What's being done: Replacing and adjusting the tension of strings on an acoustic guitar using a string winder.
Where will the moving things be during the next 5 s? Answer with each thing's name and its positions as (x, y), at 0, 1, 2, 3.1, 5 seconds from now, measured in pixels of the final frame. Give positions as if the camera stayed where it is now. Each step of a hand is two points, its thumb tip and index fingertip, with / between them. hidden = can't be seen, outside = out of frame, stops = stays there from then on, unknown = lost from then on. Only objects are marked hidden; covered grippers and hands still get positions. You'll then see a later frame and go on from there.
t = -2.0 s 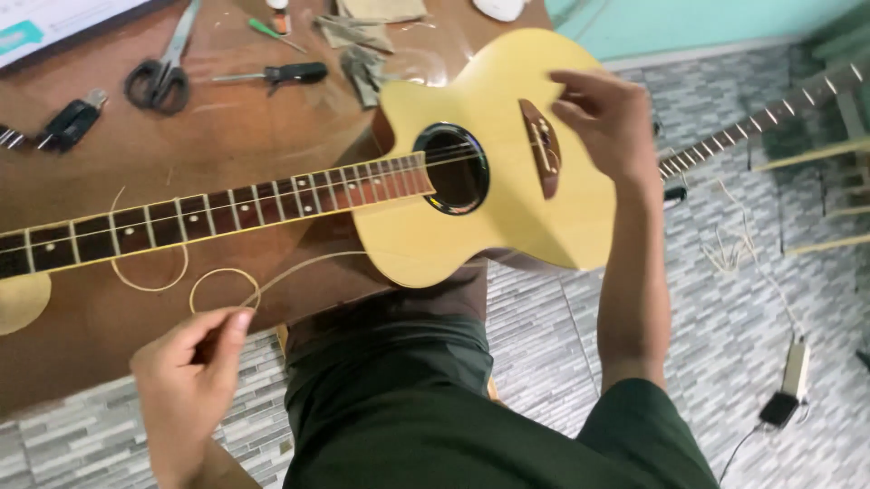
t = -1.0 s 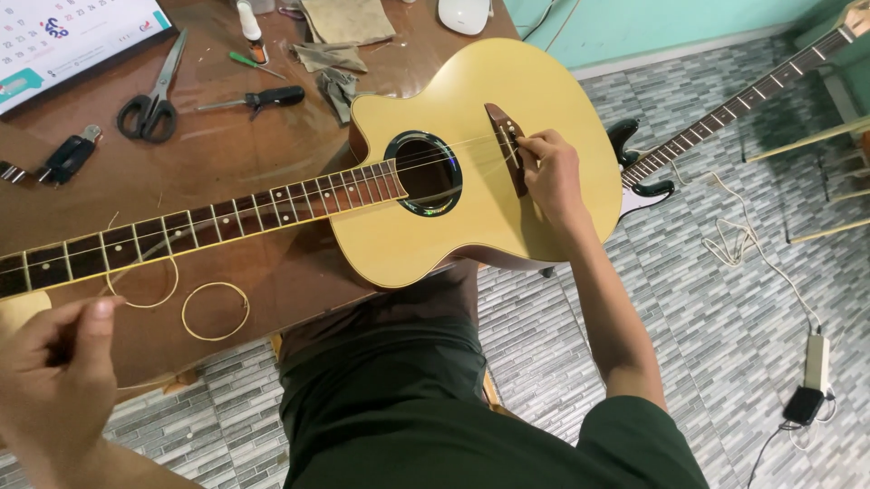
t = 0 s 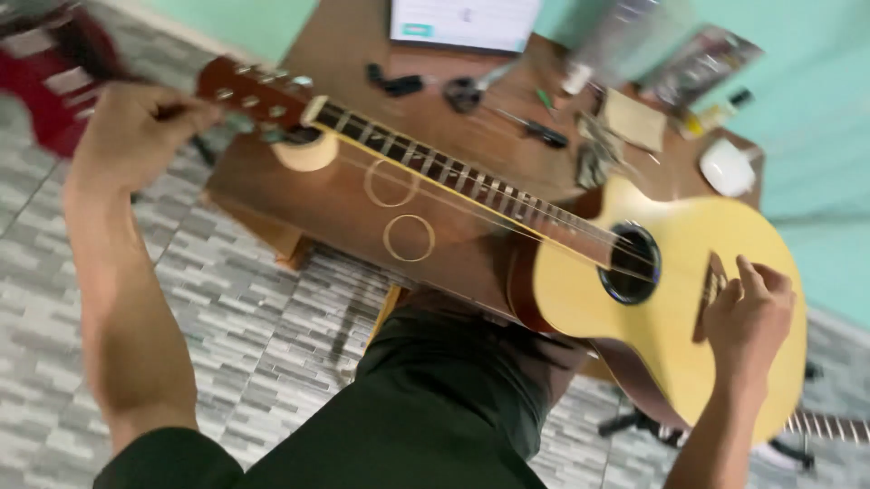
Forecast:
bronze guitar string: (455, 201) (474, 189) (460, 181) (486, 186) (457, 185)
left hand: (223, 109)/(224, 110) (230, 76)/(238, 93) (223, 93)/(225, 81) (206, 90)/(208, 93) unknown
right hand: (729, 281)/(725, 264) (255, 75)/(262, 90) (258, 85)/(253, 98) (268, 76)/(264, 85) (698, 313)/(730, 296)

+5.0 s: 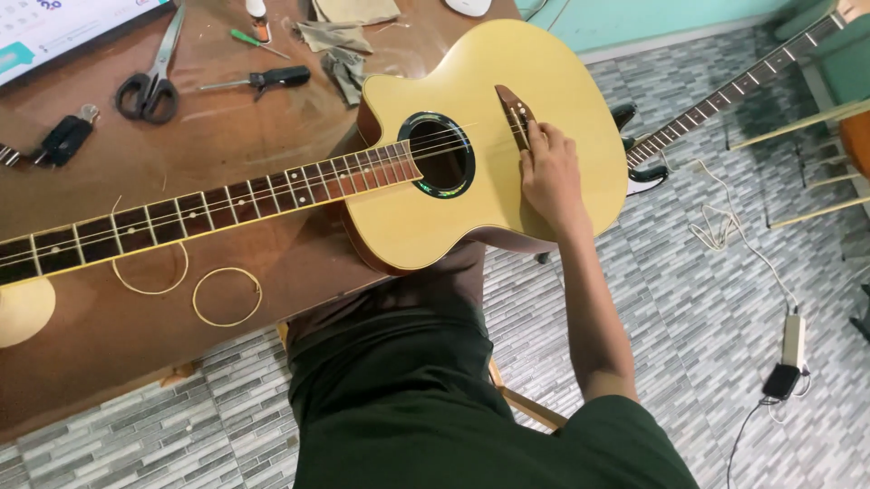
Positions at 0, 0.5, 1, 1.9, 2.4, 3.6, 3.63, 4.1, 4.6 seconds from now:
black string winder: (61, 141) (61, 141) (61, 141) (61, 141) (63, 98) outside outside outside outside
bronze guitar string: (231, 209) (211, 196) (216, 186) (217, 193) (250, 177) (235, 198) stops
right hand: (522, 154)/(534, 121) (461, 128)/(462, 118) (530, 109)/(538, 100) (131, 236)/(25, 225) (98, 237)/(46, 218) (137, 242)/(30, 232) (137, 242)/(30, 232) (133, 241)/(29, 230) (129, 242)/(28, 230)

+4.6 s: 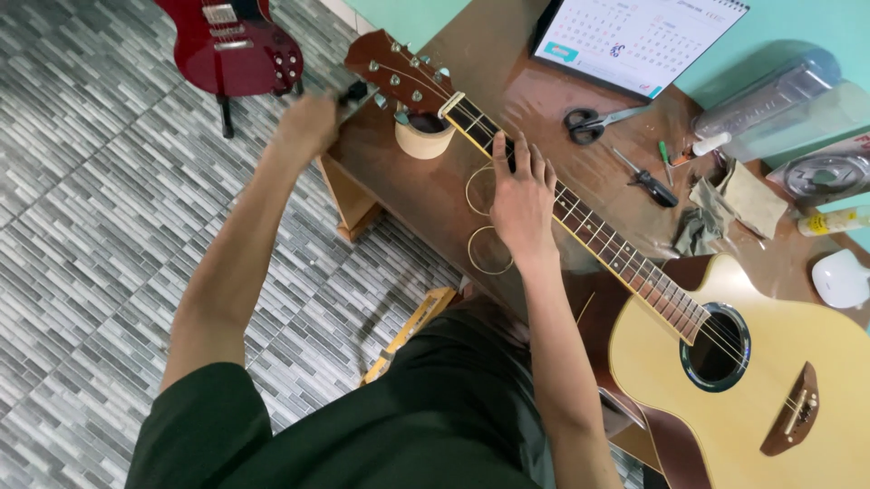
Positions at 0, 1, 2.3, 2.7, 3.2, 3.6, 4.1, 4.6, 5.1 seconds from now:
black string winder: (351, 94) (347, 84) (357, 94) (309, 63) (354, 92) (349, 92) (349, 98) (354, 91) (356, 91)
left hand: (332, 107)/(328, 97) (348, 97)/(339, 107) (351, 130)/(338, 129) (320, 75)/(308, 96) (357, 100)/(341, 100) (350, 102)/(335, 94) (354, 108)/(338, 96) (359, 106)/(342, 92) (360, 108)/(343, 111)

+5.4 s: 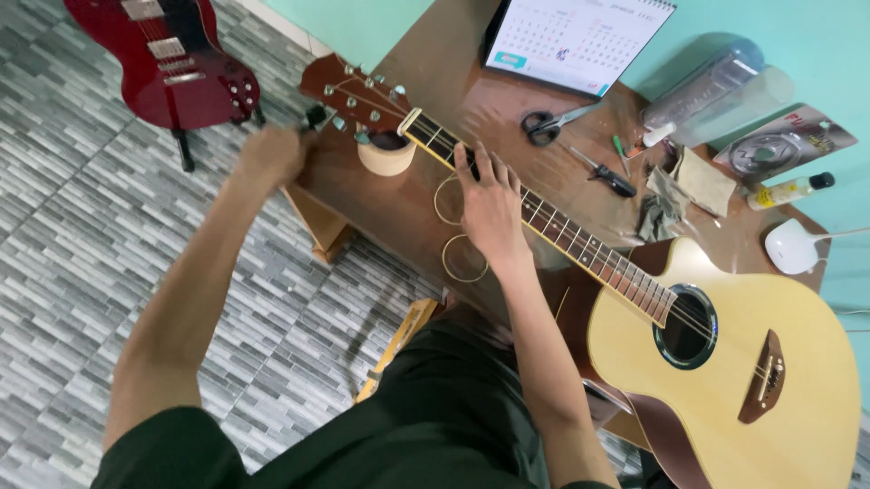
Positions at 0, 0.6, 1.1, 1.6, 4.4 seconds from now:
bronze guitar string: (551, 221) (549, 224) (552, 226) (548, 225) (531, 220)
left hand: (313, 138)/(299, 148) (322, 151)/(308, 167) (314, 152)/(302, 166) (306, 119)/(298, 140) unknown
right hand: (479, 199)/(458, 150) (479, 201)/(458, 152) (477, 202)/(460, 152) (475, 197)/(451, 152) (766, 381)/(783, 397)

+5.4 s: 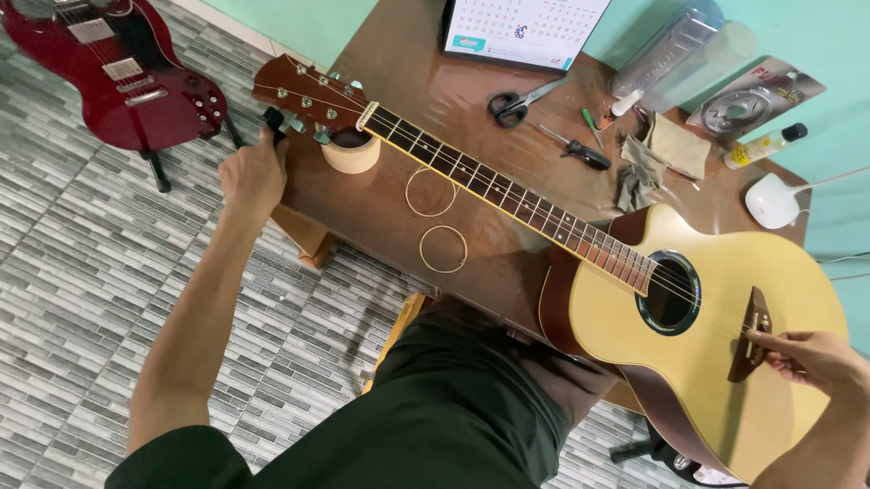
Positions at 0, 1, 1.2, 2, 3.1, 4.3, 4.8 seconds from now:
black string winder: (275, 125) (264, 120) (279, 128) (231, 122) hidden (248, 112) (258, 123)
left hand: (284, 142)/(265, 133) (280, 128)/(264, 126) (273, 121)/(267, 118) (267, 112)/(248, 116) unknown
right hand: (747, 337)/(757, 350) (746, 339)/(765, 359) (745, 340)/(774, 364) (734, 333)/(764, 362) (623, 308)/(680, 297) (640, 311)/(674, 304) (640, 311)/(669, 303)

